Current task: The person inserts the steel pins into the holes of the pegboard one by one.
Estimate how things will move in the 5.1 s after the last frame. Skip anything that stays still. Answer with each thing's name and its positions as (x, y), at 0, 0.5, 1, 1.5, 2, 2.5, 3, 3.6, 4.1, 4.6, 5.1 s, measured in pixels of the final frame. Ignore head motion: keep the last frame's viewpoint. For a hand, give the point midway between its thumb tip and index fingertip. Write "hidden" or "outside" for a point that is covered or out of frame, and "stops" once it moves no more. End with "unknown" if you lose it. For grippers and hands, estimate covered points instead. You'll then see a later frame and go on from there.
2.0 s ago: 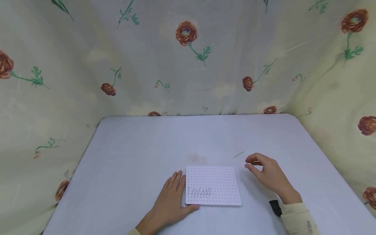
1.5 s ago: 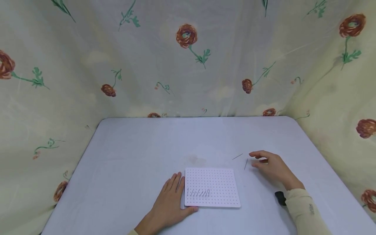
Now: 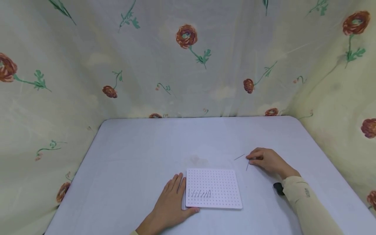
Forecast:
thin steel pin: (247, 166) (245, 166) (244, 164) (243, 163) (244, 163) (243, 161) (242, 165) (236, 169) (228, 173) (221, 182) (214, 190)
right hand: (248, 157) (249, 159) (250, 160) (250, 160) (250, 158) (249, 157) (245, 157) (239, 161) (233, 167) (225, 176) (219, 184)

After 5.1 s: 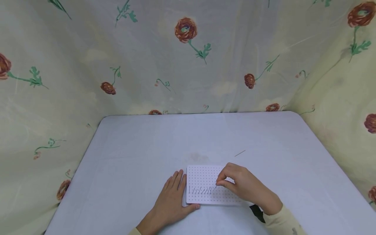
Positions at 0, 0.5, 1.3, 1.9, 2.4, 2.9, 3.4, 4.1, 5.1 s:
right hand: (220, 181) (217, 185) (216, 187) (217, 188) (220, 184) (232, 168) (243, 156) (248, 146) (245, 148)

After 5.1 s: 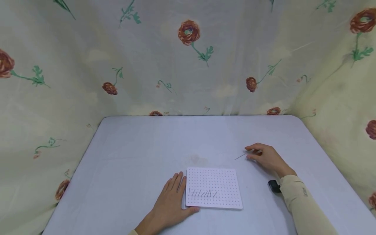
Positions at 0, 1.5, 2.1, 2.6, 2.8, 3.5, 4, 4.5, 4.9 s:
thin steel pin: (240, 156) (240, 157) (238, 156) (238, 157) (240, 156) (243, 151) (238, 154) (232, 165) (226, 180)
right hand: (246, 151) (244, 152) (245, 153) (245, 153) (246, 151) (249, 146) (244, 147) (238, 158) (231, 171)

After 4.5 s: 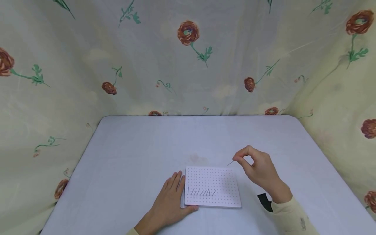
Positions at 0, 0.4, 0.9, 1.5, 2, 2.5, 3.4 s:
thin steel pin: (231, 163) (225, 178) (217, 190) (215, 192) (215, 193) stops
right hand: (236, 157) (229, 169) (222, 182) (220, 185) (219, 187) (219, 188) (220, 190)

